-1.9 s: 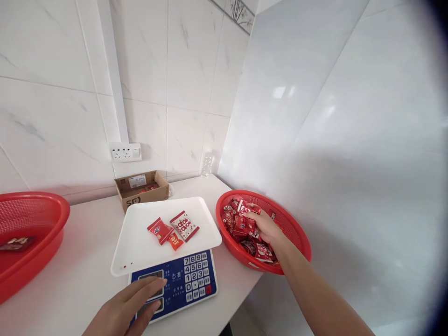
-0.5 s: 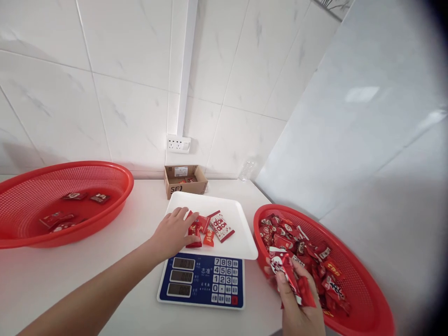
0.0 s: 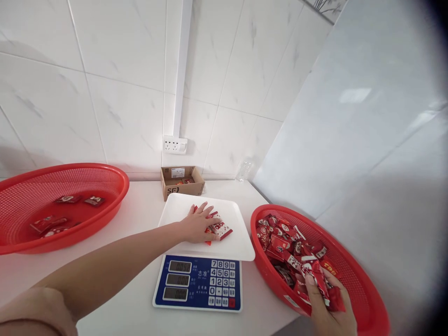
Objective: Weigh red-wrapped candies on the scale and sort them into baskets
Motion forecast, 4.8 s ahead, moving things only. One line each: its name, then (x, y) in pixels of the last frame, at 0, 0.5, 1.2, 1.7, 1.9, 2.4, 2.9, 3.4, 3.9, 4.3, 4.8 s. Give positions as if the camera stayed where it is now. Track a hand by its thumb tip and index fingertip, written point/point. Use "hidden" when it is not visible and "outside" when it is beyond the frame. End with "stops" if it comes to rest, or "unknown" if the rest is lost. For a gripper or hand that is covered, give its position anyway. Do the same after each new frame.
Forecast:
red candy with white pattern and edge: (314, 277) (277, 294) (192, 322) (190, 308) (187, 299) (208, 254) (229, 250) (222, 241) stops
red candy with oval logo: (335, 295) (306, 319) outside (219, 335) (221, 327) (226, 324) (232, 330) (231, 331) (231, 329) (233, 294) (227, 245)
left hand: (221, 238)/(222, 221) (248, 313)/(244, 262) outside/(214, 324) (190, 315)/(196, 311) (187, 306)/(191, 306) (197, 261)/(205, 258) (220, 256)/(222, 255) (201, 235)/(212, 230) (205, 229)/(207, 231) (197, 238)/(200, 241) (194, 247)/(198, 243)
right hand: (306, 270)/(314, 265) (276, 302)/(270, 285) outside outside/(207, 302) outside/(211, 296) outside/(217, 293) outside/(221, 296) outside/(221, 296) outside/(220, 296) (227, 301)/(226, 267) (218, 249)/(219, 227)

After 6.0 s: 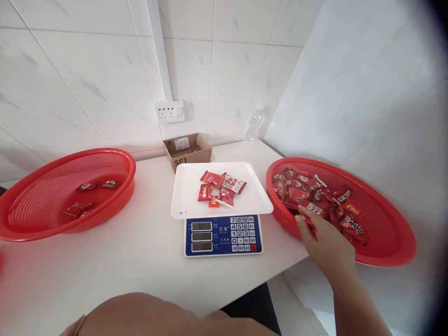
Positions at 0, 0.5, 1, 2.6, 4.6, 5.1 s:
red candy with oval logo: (307, 220) (304, 221) (297, 212) hidden hidden hidden
red plastic basket: (70, 194) (70, 194) (70, 194) (70, 194) hidden outside

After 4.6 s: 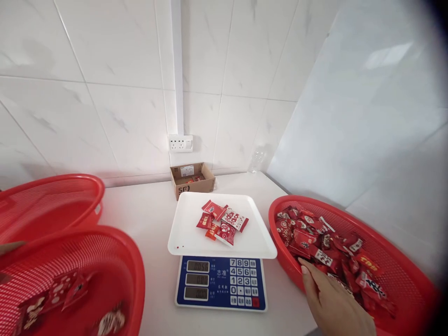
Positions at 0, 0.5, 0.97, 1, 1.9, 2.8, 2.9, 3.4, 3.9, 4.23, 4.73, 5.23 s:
flat red candy packet: (213, 209) (213, 209) (213, 209) (213, 209) (213, 209) (213, 209) (213, 209) (217, 212) (194, 202) (178, 208) (151, 217) (151, 217)
small orange-red candy: (211, 233) (211, 233) (211, 233) (211, 233) (211, 234) (175, 216) (171, 214) (154, 205) stops
red candy with pale yellow lettering: (205, 221) (205, 221) (205, 221) (205, 221) (209, 223) (145, 215) (136, 214) (125, 239) stops

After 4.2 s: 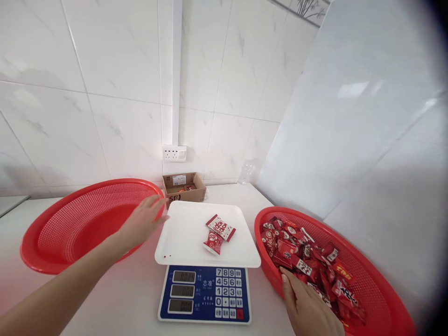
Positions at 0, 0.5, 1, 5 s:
white candy packet with red ends: (221, 228) (222, 225) (225, 228) (125, 229)
flat red candy packet: (168, 216) (141, 224) stops
left hand: (168, 214)/(168, 201) (235, 245)/(235, 229) (228, 235)/(227, 227) unknown
right hand: (284, 280)/(281, 270) (284, 281)/(282, 271) (284, 282)/(282, 271) (266, 251)/(267, 247)

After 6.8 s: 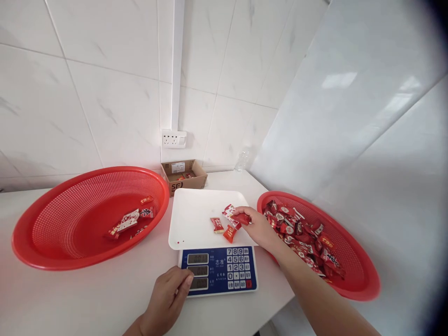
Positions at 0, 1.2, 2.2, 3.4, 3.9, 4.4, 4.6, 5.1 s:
handful of red candies: (231, 221) (214, 225) (208, 221) (225, 223) stops
red rectangular candy packet: hidden hidden hidden hidden hidden (292, 241) (296, 237) (306, 224)
left hand: (190, 278)/(193, 283) (191, 278)/(193, 284) (191, 278)/(193, 283) (187, 276)/(191, 279) (185, 274)/(190, 277) stops
right hand: (241, 221)/(233, 215) (227, 225)/(211, 221) (218, 231)/(212, 218) (295, 251)/(286, 241) unknown

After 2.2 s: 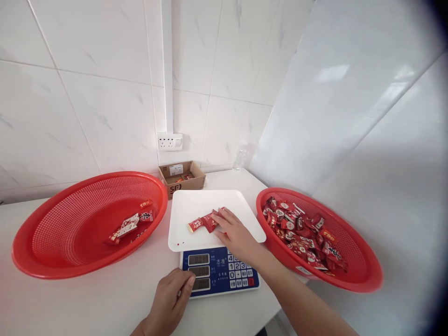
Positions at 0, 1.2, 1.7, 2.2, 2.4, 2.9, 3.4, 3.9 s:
handful of red candies: (208, 222) (224, 222) stops
red rectangular candy packet: hidden hidden hidden (294, 238) (297, 233) (306, 220) (249, 228) (248, 230)
left hand: (193, 279)/(195, 285) (188, 278)/(193, 281) (186, 276)/(192, 278) stops
right hand: (218, 232)/(211, 219) (296, 247)/(287, 238) unknown

